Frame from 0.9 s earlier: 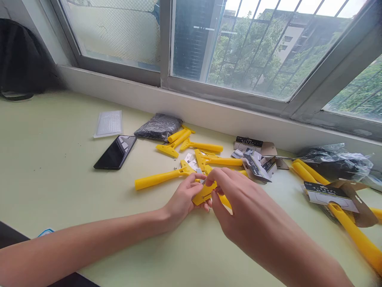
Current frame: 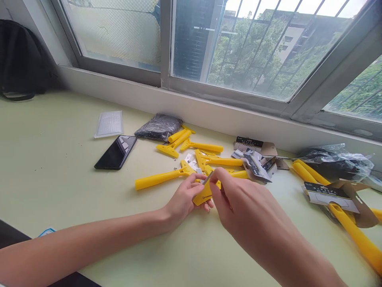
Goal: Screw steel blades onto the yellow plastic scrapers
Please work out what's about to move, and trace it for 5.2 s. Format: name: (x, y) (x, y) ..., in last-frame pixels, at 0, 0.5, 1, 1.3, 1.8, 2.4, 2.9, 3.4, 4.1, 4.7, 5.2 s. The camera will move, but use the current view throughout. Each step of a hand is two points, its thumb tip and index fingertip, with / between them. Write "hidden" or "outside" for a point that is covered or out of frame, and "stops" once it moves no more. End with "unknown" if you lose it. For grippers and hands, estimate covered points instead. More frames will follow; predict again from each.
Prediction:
yellow plastic scraper: (208, 192) (209, 190) (214, 175) (220, 185) stops
yellow plastic scraper: (343, 218) (343, 218) (343, 218) (343, 218) (343, 218) (338, 211) (289, 211) (238, 226) (226, 203) (227, 216) (226, 214)
small metal screwdriver: (218, 189) (217, 189) (231, 182) (248, 202) (248, 192) (267, 202) (284, 212) (233, 225) (243, 225) (285, 164) (261, 147)
black and white cardboard sleeve: (334, 197) (334, 197) (334, 197) (334, 197) (334, 197) (334, 195) (269, 205) (242, 232) (246, 207) (282, 167) (259, 148)
left hand: (207, 186)/(208, 180) (206, 183)/(209, 178) (205, 172)/(208, 168) (207, 179)/(209, 182) (196, 179)/(205, 184) (214, 209)/(212, 214) (219, 205)/(226, 204) (234, 209)/(229, 212) (221, 190)/(215, 205) (221, 200)/(214, 208) (220, 193)/(214, 207)
right hand: (217, 191)/(217, 196) (220, 195)/(212, 194) (234, 184)/(229, 187) (259, 214)/(251, 206) (258, 202)/(251, 193) (326, 208)/(350, 224) (276, 212)/(280, 211) (231, 235)/(237, 224) (262, 224)/(247, 201) (271, 169)/(290, 157) (259, 148)/(263, 147)

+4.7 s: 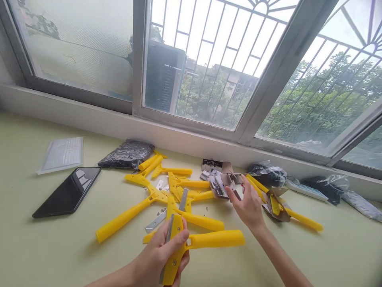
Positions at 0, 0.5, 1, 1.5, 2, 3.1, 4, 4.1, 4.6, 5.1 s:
yellow plastic scraper: (192, 242) (192, 240) (197, 237) (192, 239) (188, 236) (191, 234) stops
small metal screwdriver: (238, 182) (222, 168) (225, 230) (203, 212) (189, 220) (190, 218) (196, 213) (198, 212) (195, 215) (180, 197)
black and white cardboard sleeve: (235, 186) (221, 170) (227, 174) stops
left hand: (189, 227)/(186, 237) (189, 220)/(185, 235) (195, 244)/(195, 220) (194, 240)/(192, 223) (191, 241)/(188, 229) (192, 240)/(191, 227) (192, 234)/(188, 222) (192, 234)/(188, 224) (192, 236)/(190, 225) (194, 235)/(190, 220)
right hand: (229, 188)/(240, 175) (221, 169)/(224, 168) (224, 232)/(224, 232) (207, 204)/(207, 215) (191, 216)/(203, 234) (192, 212)/(202, 230) (191, 212)/(202, 221) (194, 204)/(208, 215) (195, 205)/(200, 215) (192, 208)/(199, 224)

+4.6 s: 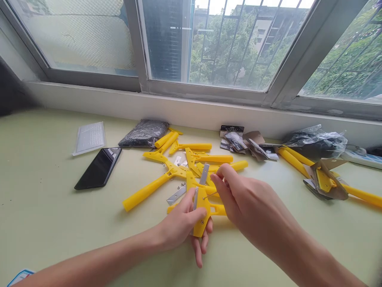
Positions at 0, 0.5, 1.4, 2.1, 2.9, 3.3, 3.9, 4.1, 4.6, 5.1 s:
small metal screwdriver: (216, 191) (197, 172) (184, 165) (215, 156) (218, 188) stops
right hand: (215, 180)/(222, 191) (212, 184)/(221, 201) (177, 153)/(186, 155) (214, 157)/(214, 155) (215, 185)/(225, 193) (216, 181)/(231, 192) (215, 185)/(225, 193) (212, 186)/(232, 193) (214, 184)/(231, 194) (214, 179)/(233, 192)

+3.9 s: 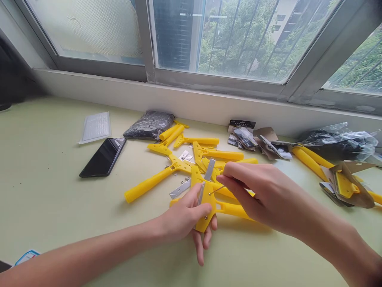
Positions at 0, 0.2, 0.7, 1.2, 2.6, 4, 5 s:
right hand: (224, 182)/(234, 192) (220, 183)/(242, 192) (223, 181)/(241, 194) (222, 176)/(243, 191) (226, 176)/(227, 185) (219, 176)/(229, 191) (231, 178)/(223, 181)

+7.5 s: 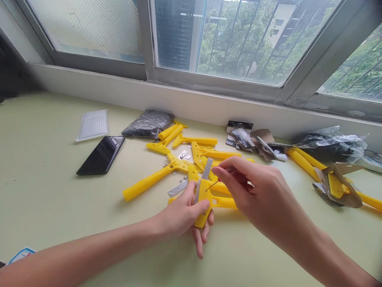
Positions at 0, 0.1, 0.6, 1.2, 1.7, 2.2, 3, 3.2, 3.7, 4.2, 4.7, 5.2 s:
small metal screwdriver: (224, 175) (219, 179) (221, 178) (220, 175) (218, 174) (219, 176) (220, 171) (219, 172) (219, 168) (220, 169) stops
left hand: (218, 202)/(209, 195) (218, 203)/(211, 196) (220, 203)/(214, 194) (216, 202)/(211, 187) (215, 202)/(211, 195) (213, 201)/(210, 196) (215, 200)/(209, 197) (217, 200)/(209, 197) (217, 201)/(209, 197) (216, 200)/(209, 196) stops
right hand: (217, 171)/(223, 183) (217, 169)/(230, 189) (220, 182)/(218, 187) (216, 175)/(206, 155) (225, 169)/(219, 162) (227, 156)/(231, 162) (232, 158)/(220, 152) (229, 157)/(220, 146) (229, 159)/(222, 149) (222, 161)/(221, 146) (223, 161)/(220, 150) (224, 164)/(221, 153)

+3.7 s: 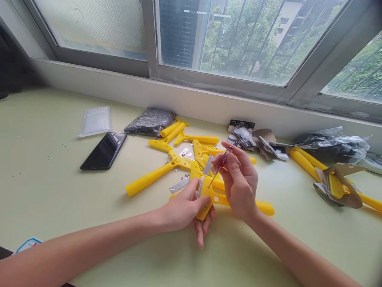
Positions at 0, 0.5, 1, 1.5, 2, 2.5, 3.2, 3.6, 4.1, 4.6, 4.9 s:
right hand: (231, 156)/(225, 147) (224, 158)/(223, 144) (225, 158)/(222, 147) (226, 161)/(223, 150) (223, 164)/(219, 152) (223, 167)/(218, 157) (233, 155)/(217, 157) (233, 149)/(224, 142) (223, 154)/(226, 147) (227, 155)/(223, 146) (229, 155)/(224, 144)

